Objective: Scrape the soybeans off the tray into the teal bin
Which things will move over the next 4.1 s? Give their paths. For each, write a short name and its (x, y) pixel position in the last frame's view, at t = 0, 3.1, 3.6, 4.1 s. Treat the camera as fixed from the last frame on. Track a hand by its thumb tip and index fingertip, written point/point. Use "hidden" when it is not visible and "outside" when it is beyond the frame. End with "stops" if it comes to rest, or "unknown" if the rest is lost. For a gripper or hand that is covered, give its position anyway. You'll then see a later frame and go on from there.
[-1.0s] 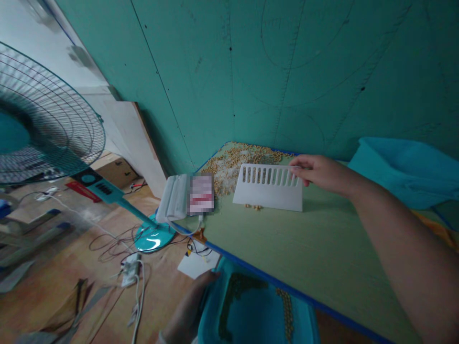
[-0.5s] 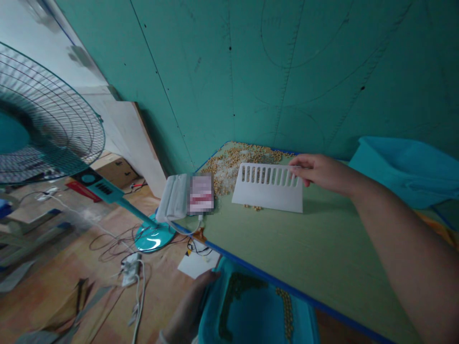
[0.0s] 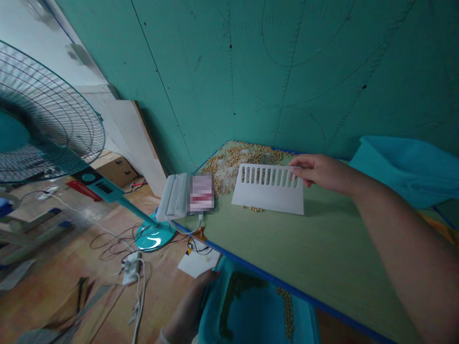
white slotted plastic scraper: (269, 189) (297, 231) (305, 263) (292, 233)
teal bin with beans: (257, 307) hidden (274, 317) (246, 301)
right hand: (289, 171)/(288, 175) (328, 222)/(329, 227) (351, 263)/(340, 264) (321, 225)/(316, 226)

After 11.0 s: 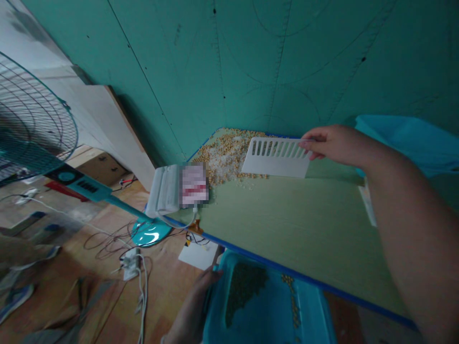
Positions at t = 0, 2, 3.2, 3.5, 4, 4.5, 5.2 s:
white slotted plastic scraper: (277, 157) (283, 167) (305, 174) (308, 181) (285, 198) (257, 221) (256, 171)
teal bin with beans: (267, 302) (268, 304) (271, 305) (271, 305) (271, 306) (270, 308) (275, 311)
right hand: (300, 147)/(297, 148) (305, 152)/(302, 157) (327, 160)/(325, 162) (330, 165)/(327, 165) (302, 180)/(304, 184) (280, 208)/(282, 204) (288, 161)/(285, 164)

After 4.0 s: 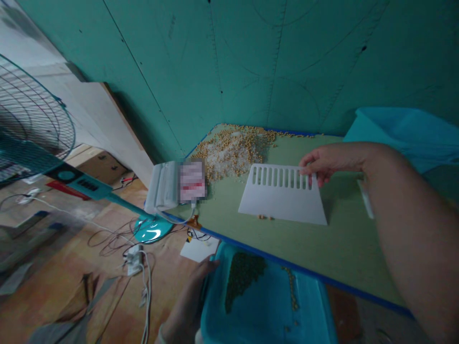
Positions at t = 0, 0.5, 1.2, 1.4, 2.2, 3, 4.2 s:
white slotted plastic scraper: (283, 193) (254, 215) (253, 166) (277, 134) (280, 161) (276, 166) (271, 170)
right hand: (300, 175)/(302, 178) (277, 202)/(280, 198) (284, 155)/(282, 158) (309, 129)/(306, 133) (300, 144)/(296, 148) (295, 149)/(292, 152) (290, 154)/(288, 158)

